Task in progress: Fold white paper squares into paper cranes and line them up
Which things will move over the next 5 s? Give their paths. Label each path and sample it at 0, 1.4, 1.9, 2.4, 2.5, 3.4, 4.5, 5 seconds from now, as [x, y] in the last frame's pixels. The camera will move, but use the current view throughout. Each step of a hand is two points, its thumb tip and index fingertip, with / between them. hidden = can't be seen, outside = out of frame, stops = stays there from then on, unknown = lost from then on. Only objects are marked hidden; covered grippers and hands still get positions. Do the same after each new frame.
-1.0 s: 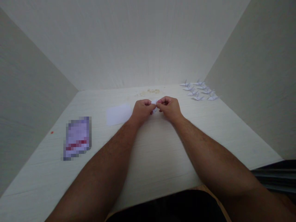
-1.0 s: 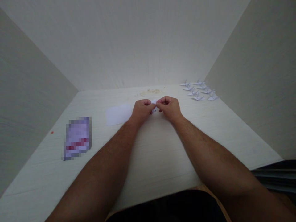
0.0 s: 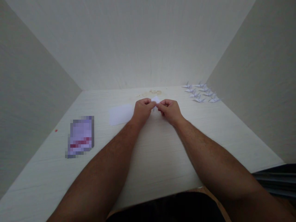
partly folded white paper crane: [156, 102] [155, 101] [155, 100] [155, 100] [156, 100] [154, 103] [158, 107] [159, 108]
left hand: [156, 103]/[153, 108] [155, 101]/[152, 106] [156, 100]/[151, 106] [156, 101]/[152, 106] [157, 101]/[153, 105] [157, 102]/[154, 104] stops
right hand: [156, 105]/[160, 108] [153, 107]/[157, 110] [152, 106]/[156, 111] [152, 107]/[158, 112] [153, 107]/[159, 112] [152, 109]/[156, 114] [159, 105]/[161, 102] [161, 106]/[161, 104]

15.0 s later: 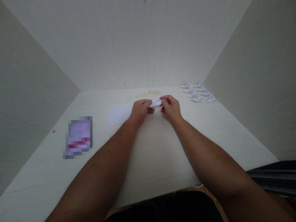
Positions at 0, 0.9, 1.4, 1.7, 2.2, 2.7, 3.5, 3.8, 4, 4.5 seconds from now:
left hand: [153, 101]/[154, 103] [154, 103]/[156, 98] [155, 103]/[157, 102] [154, 103]/[157, 102] [153, 103]/[155, 99] [153, 104]/[155, 100] [155, 101]/[157, 100] [158, 107]/[158, 100] stops
right hand: [162, 102]/[160, 99] [157, 104]/[158, 98] [161, 103]/[156, 100] [162, 103]/[157, 100] [159, 106]/[157, 98] [159, 109]/[157, 108] [160, 106]/[164, 107] [163, 104]/[166, 106] [161, 106]/[164, 100] [161, 105]/[161, 103]

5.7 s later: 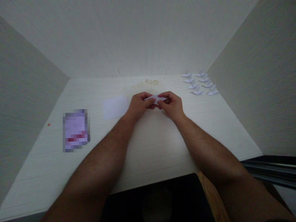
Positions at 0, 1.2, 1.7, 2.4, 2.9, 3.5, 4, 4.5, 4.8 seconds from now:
right hand: [157, 101]/[158, 97] [152, 104]/[157, 104] [153, 103]/[159, 106] [156, 100]/[162, 103] [158, 99]/[161, 101] [156, 101]/[159, 101] [156, 100]/[158, 102] [156, 100]/[161, 101] [158, 98]/[162, 98]

